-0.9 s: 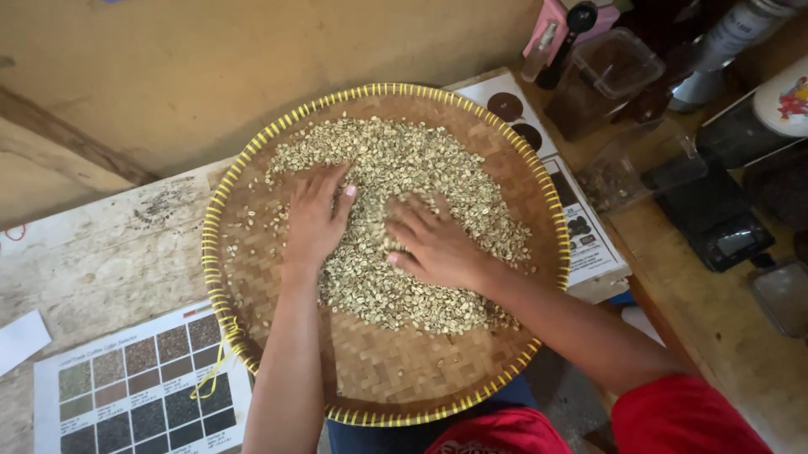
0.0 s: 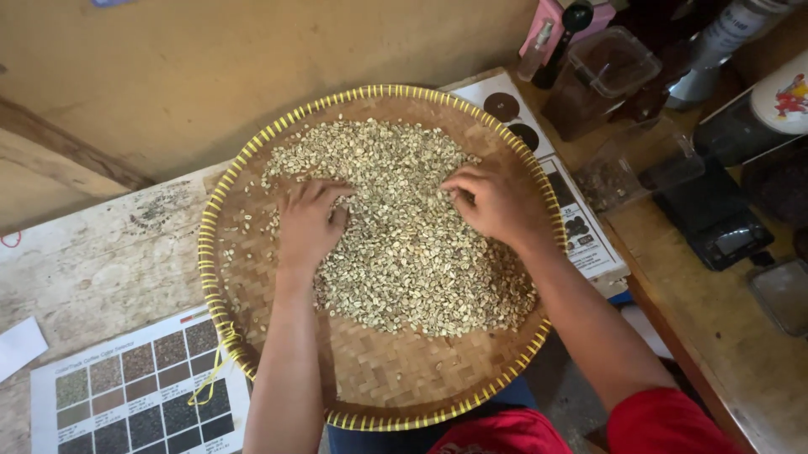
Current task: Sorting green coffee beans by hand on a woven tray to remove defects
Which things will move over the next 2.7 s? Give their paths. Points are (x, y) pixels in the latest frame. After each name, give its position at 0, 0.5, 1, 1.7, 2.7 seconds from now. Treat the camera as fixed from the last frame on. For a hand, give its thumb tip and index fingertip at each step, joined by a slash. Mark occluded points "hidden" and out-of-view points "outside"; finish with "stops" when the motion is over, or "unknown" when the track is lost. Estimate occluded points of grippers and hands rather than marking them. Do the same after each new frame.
left hand: (345, 211)/(355, 193) (348, 194)/(347, 179) (349, 195)/(349, 179) (350, 192)/(349, 177) (346, 193)/(345, 173)
right hand: (450, 197)/(440, 189) (446, 197)/(439, 185) (431, 200)/(428, 196) (448, 177)/(444, 179) (404, 279)/(390, 285)

